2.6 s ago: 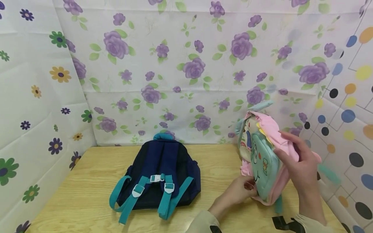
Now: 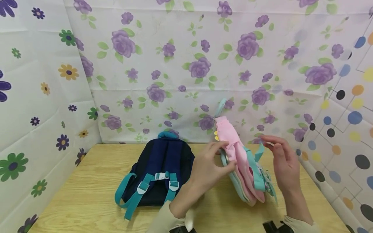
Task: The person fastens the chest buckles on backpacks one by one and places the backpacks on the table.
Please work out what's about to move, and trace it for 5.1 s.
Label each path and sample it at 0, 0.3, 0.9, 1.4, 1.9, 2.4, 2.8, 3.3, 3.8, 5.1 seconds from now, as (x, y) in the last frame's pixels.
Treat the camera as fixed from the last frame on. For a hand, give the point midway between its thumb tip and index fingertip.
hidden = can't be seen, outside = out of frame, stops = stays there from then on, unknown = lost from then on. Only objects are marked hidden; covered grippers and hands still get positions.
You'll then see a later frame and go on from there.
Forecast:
pink and mint cartoon backpack: (240, 162) (237, 163) (233, 167) (236, 168) (240, 169) (242, 171) (244, 172) stops
left hand: (228, 152) (216, 153) (204, 162) (206, 168) (211, 179) (213, 189) (213, 183) (235, 171) (249, 168) (245, 172)
right hand: (264, 141) (263, 148) (255, 159) (255, 164) (256, 166) (257, 167) (257, 168) (259, 168) (259, 171) (257, 178)

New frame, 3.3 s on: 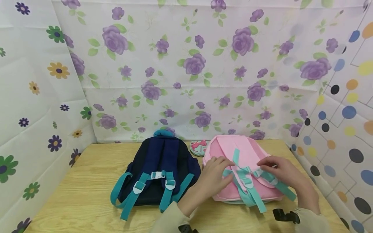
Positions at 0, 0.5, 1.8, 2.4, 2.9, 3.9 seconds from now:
left hand: (231, 169) (246, 165) (241, 169) (235, 167) (229, 168) (226, 171)
right hand: (255, 164) (255, 167) (253, 174) (252, 171) (249, 172) (243, 177)

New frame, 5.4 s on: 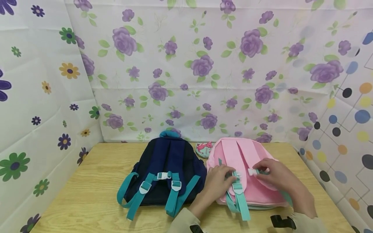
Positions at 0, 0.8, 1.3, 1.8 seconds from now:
left hand: (233, 172) (234, 170) (236, 168) (240, 167)

